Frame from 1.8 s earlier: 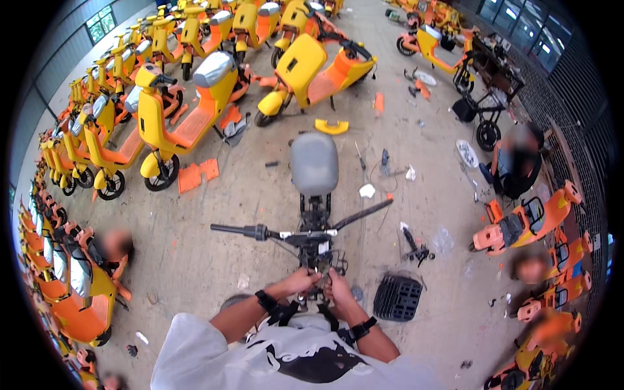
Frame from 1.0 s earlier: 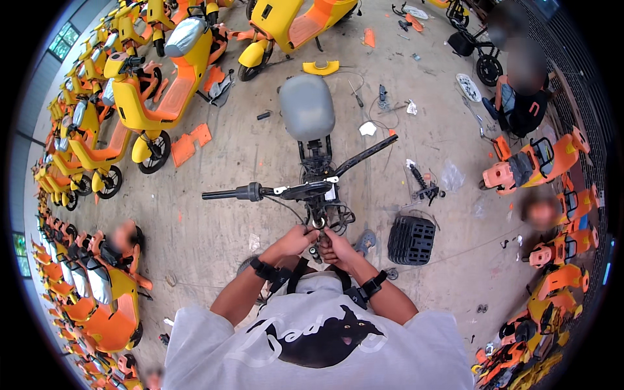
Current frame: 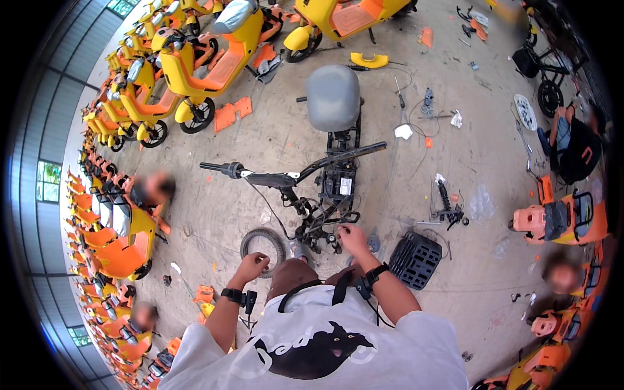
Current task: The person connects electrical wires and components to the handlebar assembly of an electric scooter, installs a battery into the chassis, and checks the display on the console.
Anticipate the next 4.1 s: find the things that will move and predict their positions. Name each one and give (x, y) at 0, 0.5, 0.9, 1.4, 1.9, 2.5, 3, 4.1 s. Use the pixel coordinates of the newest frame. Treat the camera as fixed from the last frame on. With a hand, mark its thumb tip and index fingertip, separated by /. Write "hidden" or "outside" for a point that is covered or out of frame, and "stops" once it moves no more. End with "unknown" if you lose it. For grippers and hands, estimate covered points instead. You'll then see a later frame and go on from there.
left hand: (267, 259)/(267, 261) (257, 311)/(260, 313) (256, 292)/(259, 293) (257, 289)/(259, 290) (308, 232)/(311, 234) (339, 245)/(337, 243) (353, 231)/(352, 237) (456, 252)/(457, 249)
right hand: (341, 229)/(340, 227) (294, 181)/(295, 163) (302, 167)/(304, 161) (308, 170)/(309, 152) (468, 277)/(467, 276) (458, 191)/(456, 188) (375, 150)/(383, 153) (359, 166)/(367, 166)

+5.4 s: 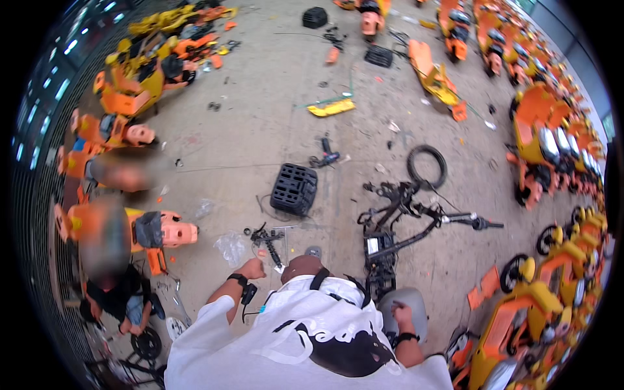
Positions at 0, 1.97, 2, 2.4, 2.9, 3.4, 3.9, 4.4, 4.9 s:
gray scooter seat: (404, 310) (396, 317) (395, 319) (398, 320) (372, 306) (325, 269) (318, 226) (286, 182) (284, 186)
left hand: (264, 277)/(259, 273) (327, 296)/(323, 291) (333, 295)/(329, 290) (399, 301)/(391, 287) (347, 284)/(341, 276) (280, 288)/(274, 286) (240, 347)/(241, 350) (242, 322)/(242, 320) (233, 329)/(237, 328)
right hand: (394, 307)/(392, 302) (393, 349)/(392, 356) (395, 349)/(394, 357) (403, 343)/(404, 351) (397, 329)/(398, 330) (331, 270)/(340, 273) (316, 216)/(332, 214) (287, 211)/(286, 208) (294, 207)/(297, 210)

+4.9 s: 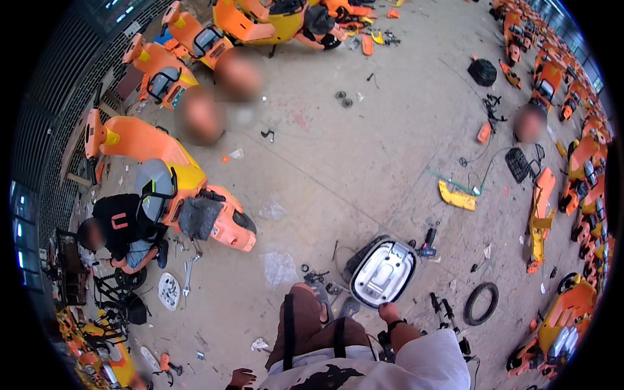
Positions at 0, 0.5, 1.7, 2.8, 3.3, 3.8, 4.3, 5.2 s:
black battery pack: hidden (290, 2) (290, 2) (291, 8) (287, 7) (287, 4) outside (258, 22)
left hand: (250, 371)/(253, 369) (247, 204)/(248, 206) (254, 88)/(255, 91) (238, 31)/(239, 33) (237, 35)/(237, 37) (256, 38)/(258, 40) (257, 46)/(259, 48) (376, 28)/(375, 28)
right hand: (379, 304)/(379, 307) (389, 245)/(393, 248) (340, 49)/(336, 50) (291, 12)/(292, 14) (293, 8)/(292, 10) (294, 1)/(294, 0) outside (244, 19)/(247, 15)

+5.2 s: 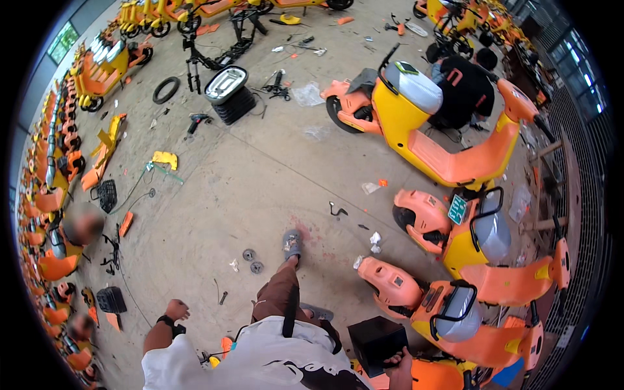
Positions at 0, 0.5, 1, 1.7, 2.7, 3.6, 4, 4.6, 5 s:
black battery pack: (378, 343) (349, 222) (311, 125) (236, 98) (183, 78) (171, 52) (164, 54) (171, 41) (196, 28)
left hand: (185, 309)/(187, 311) (180, 194)/(180, 196) (182, 224)/(184, 227) (121, 165)/(121, 168) (114, 98)/(114, 100) (159, 20)/(159, 21) (166, 9)/(165, 10) outside outside
right hand: (407, 346)/(402, 354) (380, 223)/(375, 229) (335, 121)/(331, 126) (248, 95)/(246, 94) (183, 81)/(184, 82) (168, 56)/(164, 54) (161, 58)/(159, 56) (168, 45)/(165, 43) (194, 31)/(192, 30)

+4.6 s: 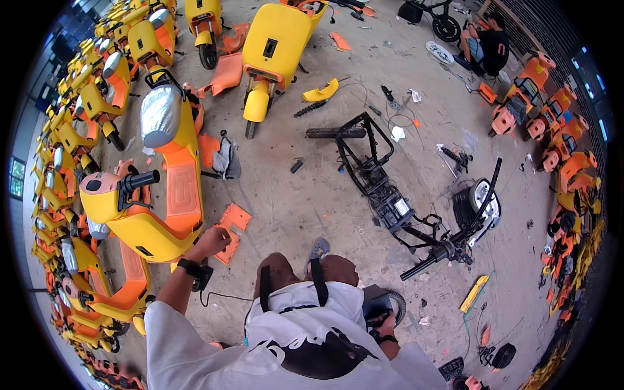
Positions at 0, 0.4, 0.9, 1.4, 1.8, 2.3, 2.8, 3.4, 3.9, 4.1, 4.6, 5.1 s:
black battery pack: (376, 306) (348, 250) (324, 196) (319, 179) (323, 176) stops
left hand: (229, 240)/(227, 241) (261, 195)/(260, 199) (257, 175)/(258, 178) (286, 182)/(290, 185) (290, 192)/(294, 193) (311, 178)/(315, 181) (334, 161)/(339, 163) (341, 173)/(339, 177) (341, 176)/(339, 177) (331, 180)/(331, 181) (322, 176)/(320, 180) (325, 179)/(323, 182)
right hand: (390, 310)/(385, 316) (360, 254)/(353, 258) (321, 196)/(318, 204) (310, 183)/(319, 189) (314, 177)/(322, 184) (343, 164)/(342, 170) (354, 185)/(350, 186) (341, 167)/(348, 162) (332, 166)/(337, 164) stops

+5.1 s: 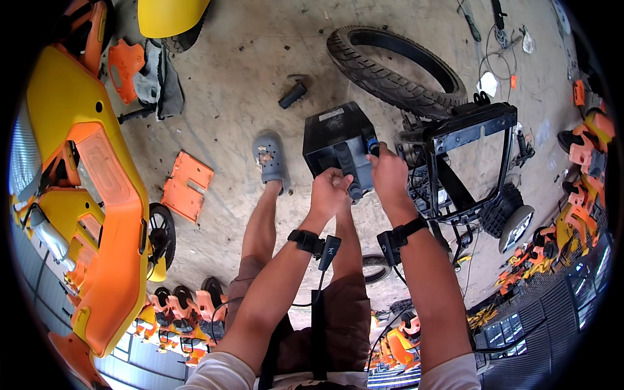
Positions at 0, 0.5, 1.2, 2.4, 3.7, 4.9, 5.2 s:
left hand: (350, 177)/(343, 180) (348, 178)/(341, 180) (343, 175)/(337, 177) (203, 154)/(204, 148) (193, 213)/(196, 210) (199, 246)/(196, 236) (219, 237)/(213, 229)
right hand: (370, 156)/(380, 149) (368, 149)/(380, 155) (369, 154)/(385, 151) (427, 386)/(427, 379) (428, 365)/(424, 361) (428, 370)/(424, 368) (442, 375)/(440, 366)

